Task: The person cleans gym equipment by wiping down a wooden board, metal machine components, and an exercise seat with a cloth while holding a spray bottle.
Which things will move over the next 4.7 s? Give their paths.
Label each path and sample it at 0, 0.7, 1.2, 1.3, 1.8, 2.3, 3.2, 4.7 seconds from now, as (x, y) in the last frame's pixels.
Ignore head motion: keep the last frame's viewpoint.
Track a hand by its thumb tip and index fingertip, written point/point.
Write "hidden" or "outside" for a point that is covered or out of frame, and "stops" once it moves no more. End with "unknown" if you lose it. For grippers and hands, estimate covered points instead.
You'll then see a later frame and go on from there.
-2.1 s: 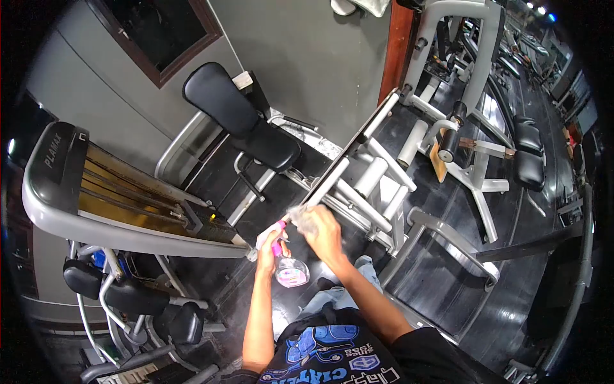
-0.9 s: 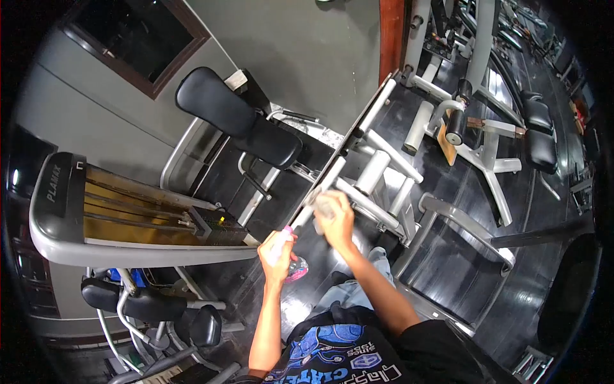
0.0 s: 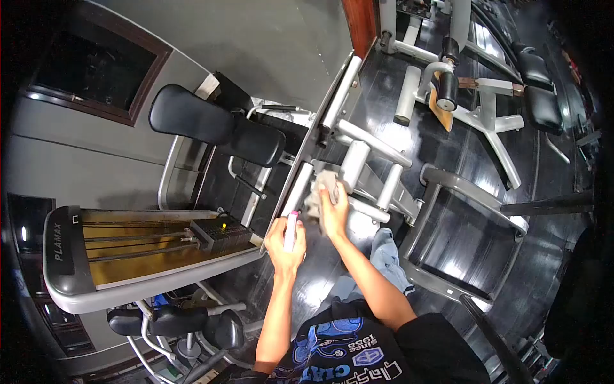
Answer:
pink spray bottle: (291, 236) (274, 266) (263, 279) (262, 282) (268, 287) (258, 297) (285, 289) (320, 262)
grey cleaning cloth: (321, 192) (308, 210) (292, 242) (288, 246) (287, 262) (283, 273) (326, 258) (320, 199)
left hand: (297, 221)/(292, 228) (270, 245)/(275, 250) (255, 261)/(260, 262) (253, 265)/(258, 263) (255, 269)/(261, 263) (244, 281)/(249, 277) (284, 271)/(287, 272) (317, 240)/(321, 241)
right hand: (323, 188)/(331, 183) (303, 203)/(312, 194) (290, 239)/(298, 230) (286, 242)/(297, 235) (286, 253)/(291, 243) (286, 250)/(272, 251) (329, 241)/(319, 241) (328, 209)/(323, 206)

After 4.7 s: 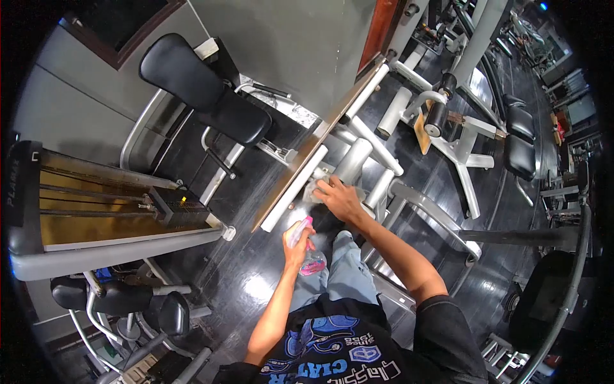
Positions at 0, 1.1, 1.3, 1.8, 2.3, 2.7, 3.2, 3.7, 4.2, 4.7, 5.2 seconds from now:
pink spray bottle: (308, 251) (325, 246) (311, 255) (299, 261) (304, 260) (299, 265) (289, 269) (285, 268) (300, 262) (342, 241) (365, 229)
grey cleaning cloth: (318, 186) (358, 233) (334, 203) (335, 203) (356, 229) (325, 209) (321, 206) (305, 200) (336, 231) (390, 250) (407, 227)
left hand: (309, 227)/(311, 229) (329, 216)/(332, 222) (314, 225)/(318, 224) (300, 234)/(305, 236) (307, 235)/(310, 237) (302, 243)/(304, 244) (291, 245)/(295, 247) (285, 244)/(287, 248) (305, 240)/(306, 244) (354, 215)/(352, 221) (381, 206)/(373, 213)
right hand: (323, 198)/(319, 194) (358, 243)/(368, 230) (342, 215)/(343, 201) (346, 211)/(343, 203) (349, 236)/(360, 228) (346, 207)/(342, 205) (338, 203)/(338, 207) (321, 196)/(314, 186) (347, 223)/(341, 218) (399, 243)/(398, 235) (411, 223)/(411, 219)

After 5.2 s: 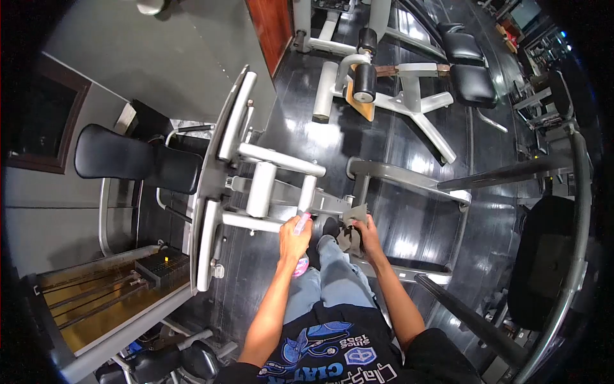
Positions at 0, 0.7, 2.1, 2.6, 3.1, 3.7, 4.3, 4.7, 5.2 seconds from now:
pink spray bottle: (300, 250) (304, 239) (327, 225) (334, 215) (334, 216) (334, 214) (328, 212) (252, 300) (178, 341)
grey cleaning cloth: (352, 227) (320, 206) (338, 214) (333, 203) (343, 199) (341, 205) (358, 238) (327, 297) (232, 308)
left hand: (308, 220)/(305, 229) (307, 212)/(309, 214) (336, 212)/(334, 217) (346, 214)/(341, 211) (342, 221)/(339, 208) (343, 217)/(339, 206) (327, 194)/(332, 196) (241, 280)/(253, 263) (158, 326)/(163, 315)
right hand: (354, 221)/(355, 215) (318, 207)/(325, 198) (336, 209)/(344, 206) (334, 209)/(338, 201) (345, 205)/(348, 201) (342, 207)/(346, 205) (378, 226)/(358, 224) (338, 285)/(331, 273) (230, 308)/(221, 288)

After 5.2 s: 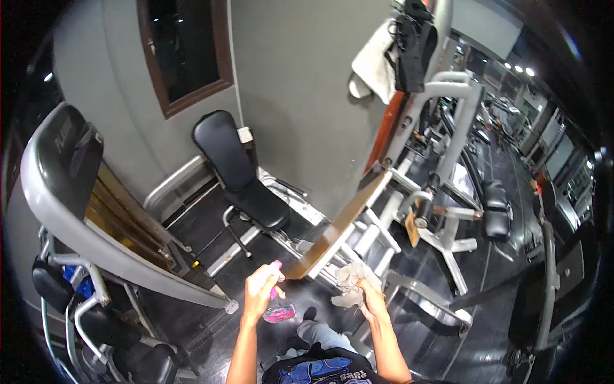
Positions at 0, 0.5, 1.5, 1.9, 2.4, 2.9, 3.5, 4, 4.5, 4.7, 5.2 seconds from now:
pink spray bottle: (276, 299) (238, 251) (209, 177) (187, 163) (183, 145) (199, 127) (205, 126) (204, 129) stops
grey cleaning cloth: (353, 285) (288, 223) (248, 170) (238, 165) (215, 146) (233, 129) (238, 125) (230, 119) (218, 109) (215, 110) (232, 115)
left hand: (275, 273)/(282, 269) (236, 229)/(239, 225) (210, 159)/(213, 164) (189, 147)/(192, 151) (185, 129)/(188, 131) (204, 110)/(205, 116) (210, 109)/(212, 115) (211, 112)/(212, 118) (207, 114)/(211, 118) stops
right hand: (356, 282)/(352, 268) (295, 209)/(286, 206) (255, 158)/(246, 161) (243, 154)/(239, 157) (217, 138)/(216, 139) (235, 123)/(234, 122) (243, 113)/(241, 118) (227, 116)/(233, 113) (215, 110)/(220, 106) (214, 115)/(216, 108) (233, 116)/(236, 112)

